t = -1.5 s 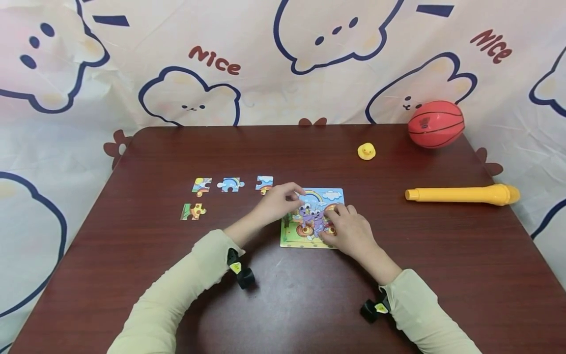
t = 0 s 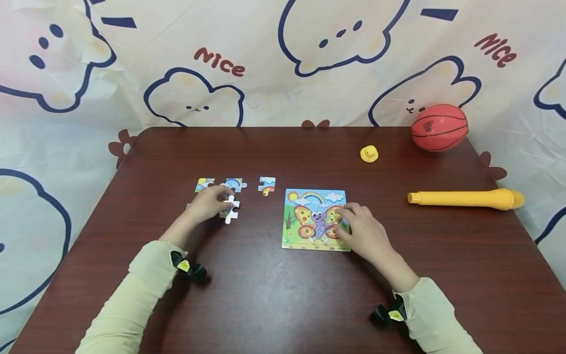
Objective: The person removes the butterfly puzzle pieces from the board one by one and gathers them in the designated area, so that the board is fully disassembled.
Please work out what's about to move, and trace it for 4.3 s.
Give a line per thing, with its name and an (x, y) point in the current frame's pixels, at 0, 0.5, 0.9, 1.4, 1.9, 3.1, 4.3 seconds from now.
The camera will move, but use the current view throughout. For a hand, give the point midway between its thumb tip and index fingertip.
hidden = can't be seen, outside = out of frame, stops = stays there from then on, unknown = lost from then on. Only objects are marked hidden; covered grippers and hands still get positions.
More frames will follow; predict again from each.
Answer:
puzzle piece with yellow wing and purple tab: (336, 215) (336, 215) (336, 215) (336, 215) (336, 215) (337, 215) (304, 204)
left hand: (226, 200) (226, 202) (232, 196) (278, 200) (317, 213) (324, 222) (293, 200)

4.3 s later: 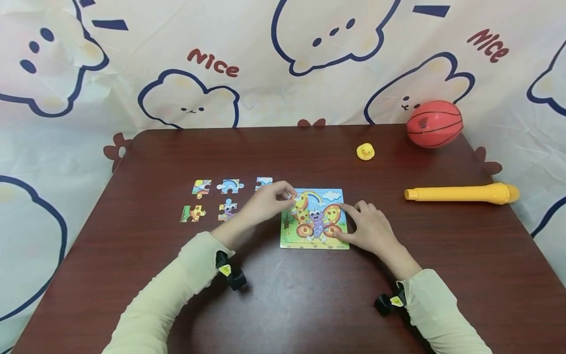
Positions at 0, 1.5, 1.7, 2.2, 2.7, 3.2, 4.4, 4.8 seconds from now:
puzzle piece with yellow wing and purple tab: (301, 204) (260, 210) (261, 210) (256, 210) stops
green corner puzzle piece with orange-edged notch: (291, 238) (291, 238) (291, 238) (291, 238) (291, 238) (292, 239) (225, 231) (190, 241)
left hand: (290, 200) (252, 205) (260, 207) (289, 227) (290, 230) (290, 227) (222, 219) (188, 230)
right hand: (332, 221) (301, 225) (297, 222) (295, 222) (296, 222) (295, 221) (330, 196) (334, 198)

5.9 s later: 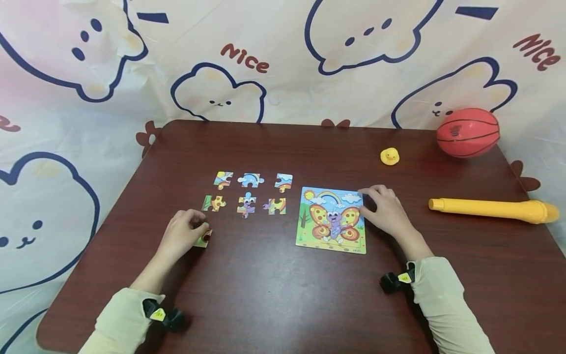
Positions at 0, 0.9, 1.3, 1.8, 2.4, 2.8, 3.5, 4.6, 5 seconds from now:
puzzle piece with purple butterfly tail: (331, 239) (331, 239) (331, 239) (331, 239) (331, 239) (333, 239) (328, 233) (238, 235) (238, 235)
left hand: (201, 221) (309, 228) (319, 233) (319, 235) (318, 235) (317, 234) (316, 225) (229, 231) (231, 233)
right hand: (354, 201) (350, 223) (347, 229) (342, 231) (341, 233) (341, 234) (342, 233) (349, 224) (350, 224)

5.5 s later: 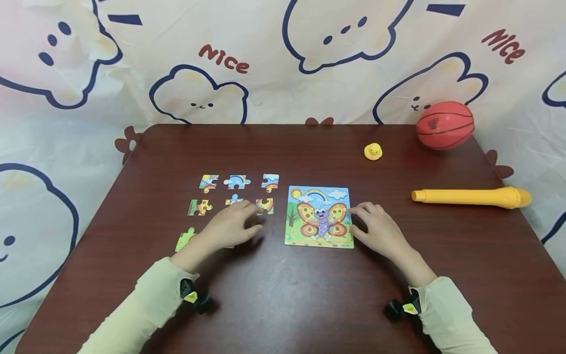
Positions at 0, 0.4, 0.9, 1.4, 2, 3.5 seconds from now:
green corner puzzle piece with round orange wing: (341, 236) (341, 236) (341, 236) (341, 236) (345, 236) (277, 232)
left hand: (257, 221) (305, 221) (329, 229) (333, 233) (334, 230) (278, 217)

